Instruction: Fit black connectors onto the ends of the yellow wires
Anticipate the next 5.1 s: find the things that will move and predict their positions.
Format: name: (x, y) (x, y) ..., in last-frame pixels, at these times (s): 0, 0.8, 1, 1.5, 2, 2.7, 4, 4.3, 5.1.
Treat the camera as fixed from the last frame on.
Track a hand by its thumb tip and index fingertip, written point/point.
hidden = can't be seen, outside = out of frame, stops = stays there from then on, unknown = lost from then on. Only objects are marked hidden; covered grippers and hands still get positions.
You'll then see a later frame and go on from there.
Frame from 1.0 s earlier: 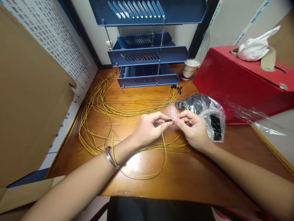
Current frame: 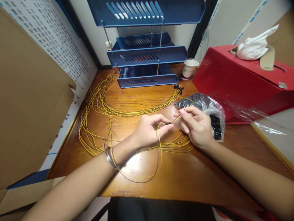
yellow and dark wire pair: (159, 139) (159, 139) (159, 138) (163, 140) (163, 140) (165, 140) (168, 140) stops
right hand: (180, 112)/(180, 114) (176, 119)/(179, 121) (174, 119)/(176, 123) (181, 114)/(181, 118) (179, 123)/(178, 128) (178, 117)/(180, 122) (173, 119)/(175, 121) (175, 118)/(178, 122) (172, 118)/(177, 121)

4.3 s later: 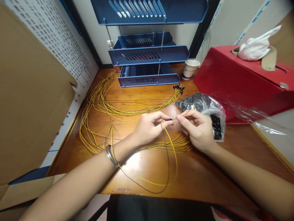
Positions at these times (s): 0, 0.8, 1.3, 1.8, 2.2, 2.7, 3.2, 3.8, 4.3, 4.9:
small black connector: (169, 120) (169, 121) (169, 125) (169, 126) (169, 124) (166, 116) stops
yellow and dark wire pair: (169, 138) (169, 139) (169, 141) (172, 139) (171, 139) (161, 138) (164, 137) (164, 137) (160, 137) (159, 136)
left hand: (174, 123)/(172, 121) (174, 125)/(173, 124) (174, 128)/(172, 129) (175, 128)/(172, 129) (174, 128)/(172, 129) (172, 119)/(169, 117) (170, 117)/(168, 118) (170, 117)/(168, 118) (171, 119)/(168, 118) (172, 120)/(169, 118)
right hand: (176, 117)/(179, 121) (173, 117)/(177, 121) (182, 107)/(182, 99) (178, 117)/(177, 101) (179, 116)/(178, 99) (185, 113)/(200, 89) (176, 116)/(180, 104) (175, 117)/(179, 111) (176, 113)/(176, 117) (173, 116)/(176, 119)

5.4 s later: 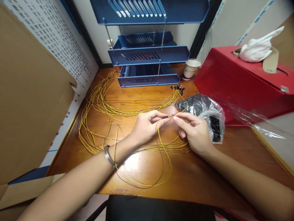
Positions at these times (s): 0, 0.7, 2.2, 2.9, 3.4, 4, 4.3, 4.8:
yellow and dark wire pair: (160, 138) (160, 136) (162, 136) (165, 138) (163, 135) (158, 138) (169, 137) (158, 139)
left hand: (172, 121)/(168, 120) (171, 121)/(169, 121) (169, 122)/(170, 121) (170, 123)/(173, 122) (168, 119)/(167, 118) stops
right hand: (173, 118)/(173, 118) (172, 119)/(170, 121) (174, 118)/(175, 120) (172, 120)/(172, 122) (168, 153)/(167, 129) (162, 171)/(161, 172) (162, 162)/(164, 162) (162, 177)/(158, 173)

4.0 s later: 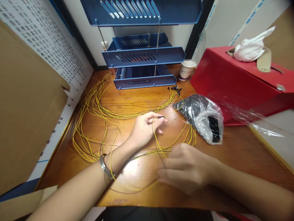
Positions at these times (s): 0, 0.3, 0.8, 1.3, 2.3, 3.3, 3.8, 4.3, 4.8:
small black connector: (161, 117) (162, 118) (161, 117) (160, 117) (164, 120) (166, 125) hidden hidden hidden
yellow and dark wire pair: (157, 142) (168, 140) (157, 142) (155, 143) (174, 120) (168, 140) (169, 137) (172, 136) (154, 135)
left hand: (166, 119)/(164, 120) (166, 120)/(164, 120) (166, 119)/(164, 120) (165, 118)/(163, 119) (167, 123)/(166, 125) (170, 128)/(171, 127) (156, 123)/(154, 125) (156, 120)/(152, 121) (151, 117)/(148, 119)
right hand: (163, 177)/(162, 177) (162, 167)/(164, 167) (163, 184)/(158, 179) (161, 185)/(153, 172) (178, 130)/(174, 123) unknown

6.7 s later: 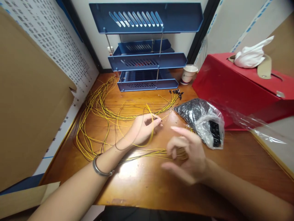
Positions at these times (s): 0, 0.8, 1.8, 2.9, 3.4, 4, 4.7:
small black connector: (159, 119) (164, 124) stops
yellow and dark wire pair: (152, 131) (136, 139) (152, 146) (137, 147) (127, 149) (120, 147) (128, 148)
left hand: (163, 119)/(162, 125) (167, 126)/(168, 127) (165, 128)/(169, 127) stops
right hand: (163, 159)/(169, 131) (170, 123)/(171, 125) (168, 127)/(169, 127) stops

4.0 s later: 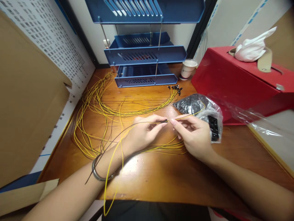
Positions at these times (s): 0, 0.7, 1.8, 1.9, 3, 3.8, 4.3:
yellow and dark wire pair: (119, 143) (127, 143) (112, 135) (114, 137) (113, 131) (113, 132) (113, 129)

